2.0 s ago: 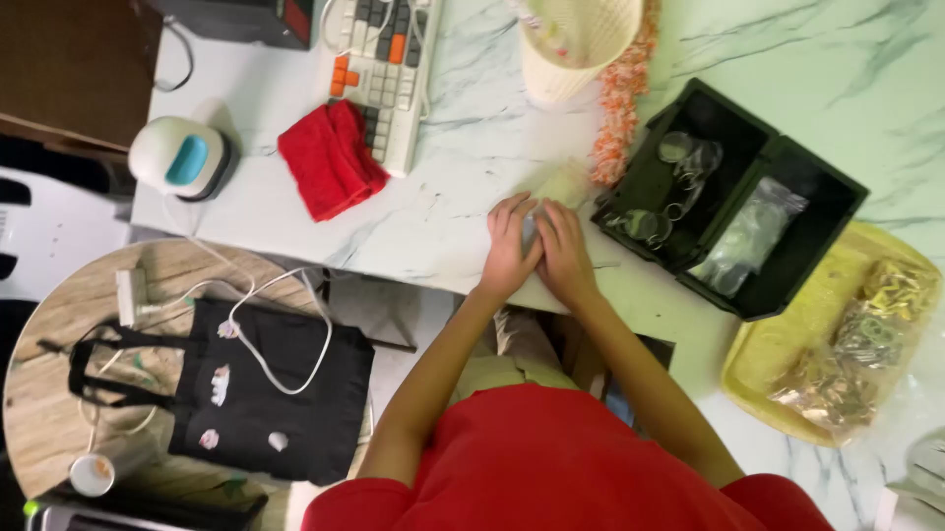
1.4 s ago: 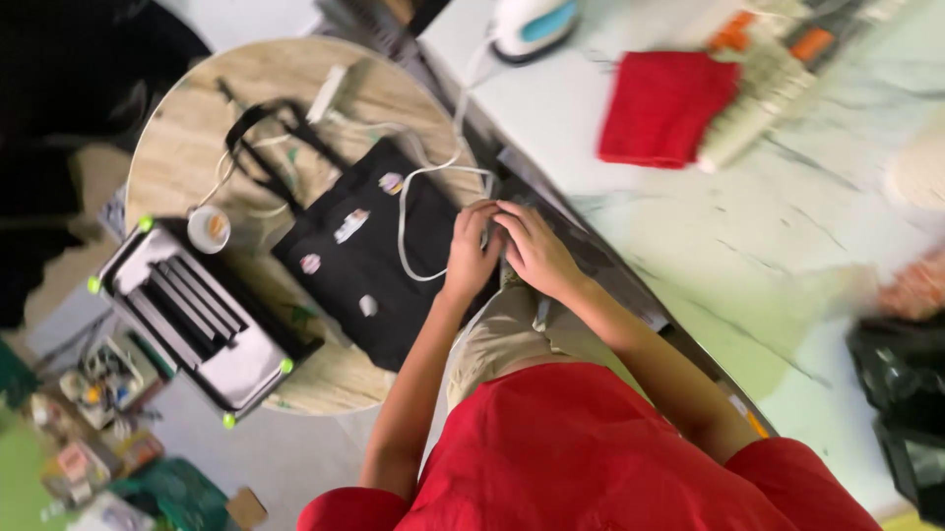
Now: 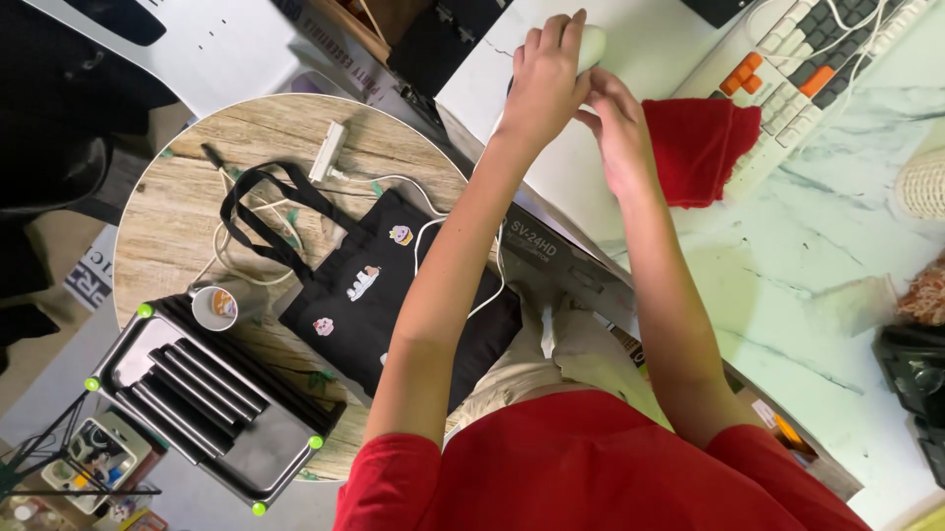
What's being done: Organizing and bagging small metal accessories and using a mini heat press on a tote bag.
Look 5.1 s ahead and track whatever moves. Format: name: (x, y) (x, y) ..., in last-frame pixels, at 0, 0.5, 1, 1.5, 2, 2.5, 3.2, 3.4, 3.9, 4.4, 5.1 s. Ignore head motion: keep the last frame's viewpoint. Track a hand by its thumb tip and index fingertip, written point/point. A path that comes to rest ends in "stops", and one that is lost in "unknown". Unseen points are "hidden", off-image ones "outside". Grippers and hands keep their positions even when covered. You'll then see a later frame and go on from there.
white and blue mini heat press: (576, 53) (545, 90) (532, 119) (534, 119) (539, 120) (533, 152) (521, 181) (520, 196) stops
left hand: (583, 72)/(580, 8) (554, 136)/(523, 90) (544, 166)/(524, 132) (545, 165)/(526, 132) (555, 174)/(538, 139) (602, 228)/(559, 174) (609, 237)/(566, 184) stops
right hand: (598, 93)/(584, 71) (570, 106)/(550, 98) (559, 121)/(538, 123) (563, 121)/(542, 121) (573, 119)/(556, 119) (543, 155)/(557, 159) (533, 180)/(560, 167) (525, 184)/(548, 172) (525, 186)/(551, 168) stops

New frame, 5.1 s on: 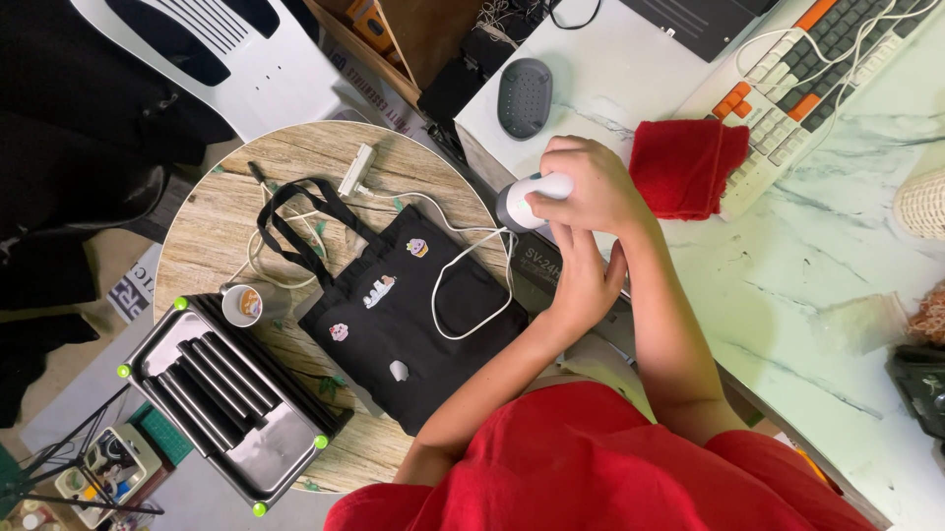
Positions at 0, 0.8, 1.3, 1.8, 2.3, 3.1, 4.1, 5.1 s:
white and blue mini heat press: (533, 201) (534, 198) (544, 150) (537, 80) (539, 64) (498, 62) stops
left hand: (620, 245)/(578, 193) (620, 243)/(577, 190) (584, 181)/(534, 141) (558, 90)/(527, 57) (560, 76)/(525, 40) (701, 240)/(724, 194) outside (897, 353)/(916, 347)
right hand: (533, 204)/(558, 186) (533, 199)/(552, 178) (562, 145)/(557, 146) (567, 146)/(567, 116) (571, 149)/(571, 124) (703, 232)/(717, 207) outside outside

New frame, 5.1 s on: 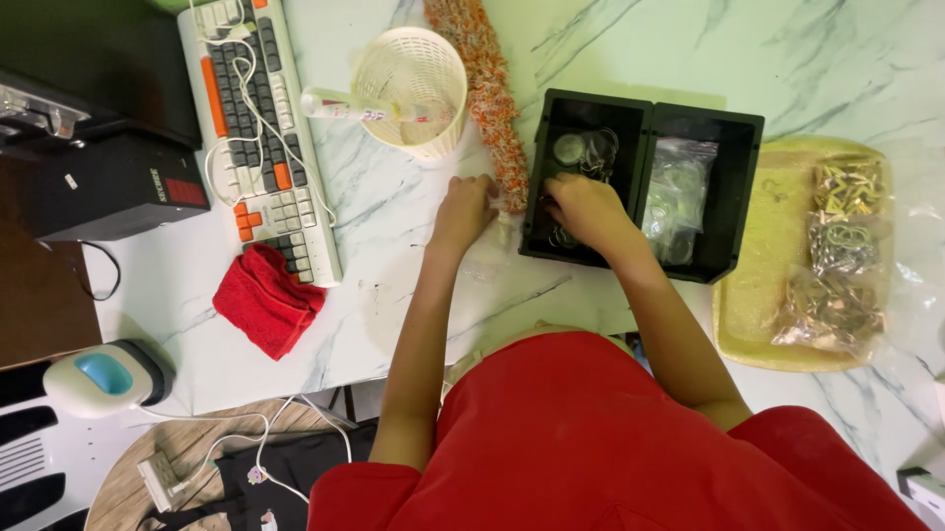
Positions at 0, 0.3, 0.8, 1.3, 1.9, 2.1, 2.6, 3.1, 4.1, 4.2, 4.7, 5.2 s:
small clear zip bag: (490, 236) (486, 220) (516, 178) (542, 164) (539, 174) (537, 167) (536, 194) (528, 181) (537, 170) (536, 171) (536, 181) (523, 173)
round clear keychain with metal ring: hidden (548, 207) (539, 178) (553, 162) (551, 170) (552, 171) (545, 184) (538, 172) (544, 165) (543, 166) (541, 177) (527, 169)
left hand: (491, 212)/(490, 197) (494, 199)/(494, 192) (530, 184)/(526, 150) (549, 172)/(534, 164) (542, 171)/(544, 170) (536, 176)/(529, 168) (560, 210)/(556, 150) (544, 194)/(540, 139) (537, 193)/(529, 131) (538, 193)/(531, 129) (540, 188)/(541, 128) (537, 184)/(524, 125)
right hand: (552, 211)/(556, 199) (551, 213)/(552, 199) (544, 198)/(542, 164) (560, 175)/(568, 167) (560, 175)/(571, 176) (562, 169)/(575, 169) (554, 178)/(568, 171) (559, 188)/(563, 171) (561, 164)/(564, 147) (558, 165)/(571, 138) (537, 178)/(546, 157) (554, 178)/(560, 167)

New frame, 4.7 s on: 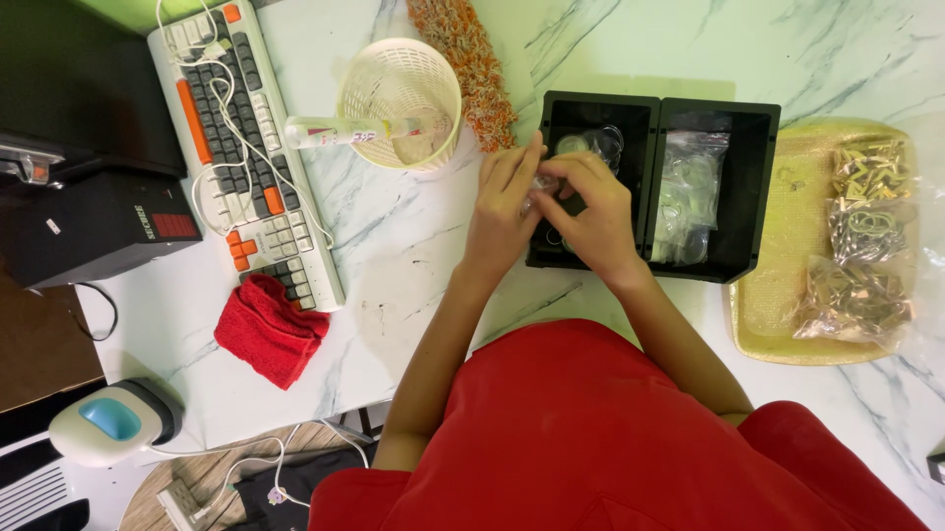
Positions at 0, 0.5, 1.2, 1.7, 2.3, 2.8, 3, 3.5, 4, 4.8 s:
small clear zip bag: (537, 190) (523, 183) (535, 191) (536, 191) (539, 191) (546, 195) (549, 193) (559, 193) (626, 199) (715, 168)
round clear keychain with metal ring: (542, 186) (527, 179) (540, 190) (539, 193) (541, 191) (548, 195) (551, 193) (561, 195) (625, 202) (713, 171)
left hand: (542, 196)/(539, 136) (538, 193)/(520, 134) (526, 191)/(523, 157) (529, 189)/(528, 167) (542, 216)/(539, 163) (538, 194)/(541, 181) (543, 194)/(543, 187) (566, 191)/(562, 182) (612, 191)/(616, 181) (649, 193)/(659, 172)
right hand: (539, 188)/(545, 166) (556, 186)/(561, 174) (564, 189)/(558, 178) (563, 212)/(537, 192) (568, 195)/(546, 179) (572, 184)/(575, 152) (576, 184)/(581, 157) (585, 191)/(595, 162) (646, 194)/(655, 191) (716, 152)/(735, 126)

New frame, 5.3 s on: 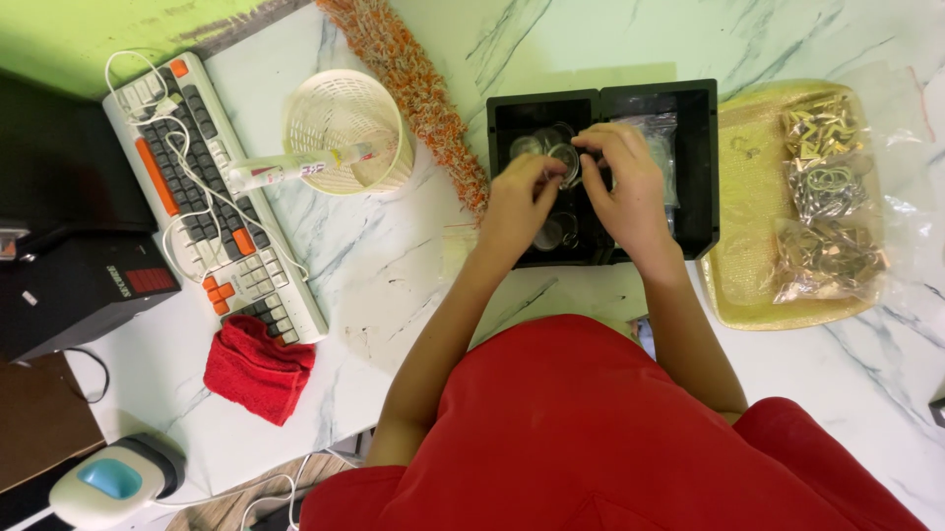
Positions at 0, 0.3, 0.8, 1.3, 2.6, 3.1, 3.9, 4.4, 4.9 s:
small clear zip bag: (459, 251) (459, 251) (459, 251) (449, 249) (428, 243) (443, 220) (447, 226) stops
round clear keychain with metal ring: (563, 164) (507, 160) (469, 204) (451, 215) (445, 214) (457, 207) stops
left hand: (561, 180)/(562, 167) (507, 179)/(488, 163) (462, 223)/(451, 202) (452, 259)/(436, 229) (437, 230)/(429, 222) (456, 223)/(445, 220) (451, 225)/(440, 225) (456, 234)/(444, 218) (473, 234)/(434, 194)
right hand: (587, 159)/(583, 139) (531, 187)/(532, 170) (486, 206)/(487, 192) (467, 215)/(459, 200) (454, 235)/(449, 218) (467, 223)/(469, 213) (467, 211)/(476, 208) (468, 208)/(479, 206) (468, 211)/(472, 210)

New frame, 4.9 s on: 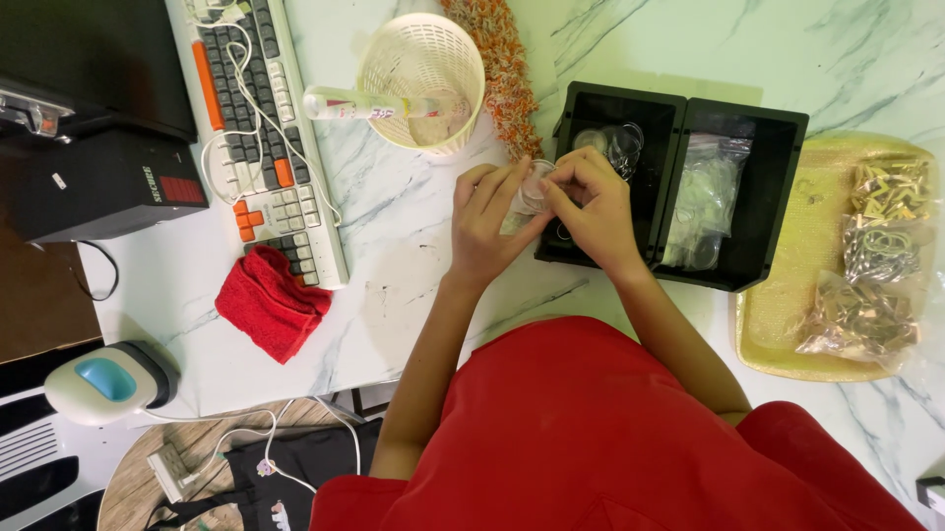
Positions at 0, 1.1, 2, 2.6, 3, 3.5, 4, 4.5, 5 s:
small clear zip bag: (524, 202) (525, 191) (532, 190) (535, 178) (545, 177) (552, 177) (550, 190) (597, 190) (675, 194)
round clear keychain with metal ring: (536, 183) (531, 184) (536, 184) (539, 178) (548, 176) (553, 177) (555, 191) (598, 192) (674, 197)
left hand: (546, 209)/(523, 157) (542, 200)/(522, 140) (541, 201)/(530, 141) (530, 184)/(525, 145) (526, 180)/(526, 168) (530, 181)/(532, 170) (557, 192)/(550, 160) (603, 189)/(597, 160) (668, 183)/(660, 160)
right hand: (545, 184)/(549, 184) (540, 188)/(548, 170) (538, 199)/(546, 180) (558, 189)/(565, 180) (569, 188)/(575, 178) (575, 186)/(582, 178) (580, 190)/(593, 160) (620, 193)/(639, 165) (690, 191)/(701, 192)

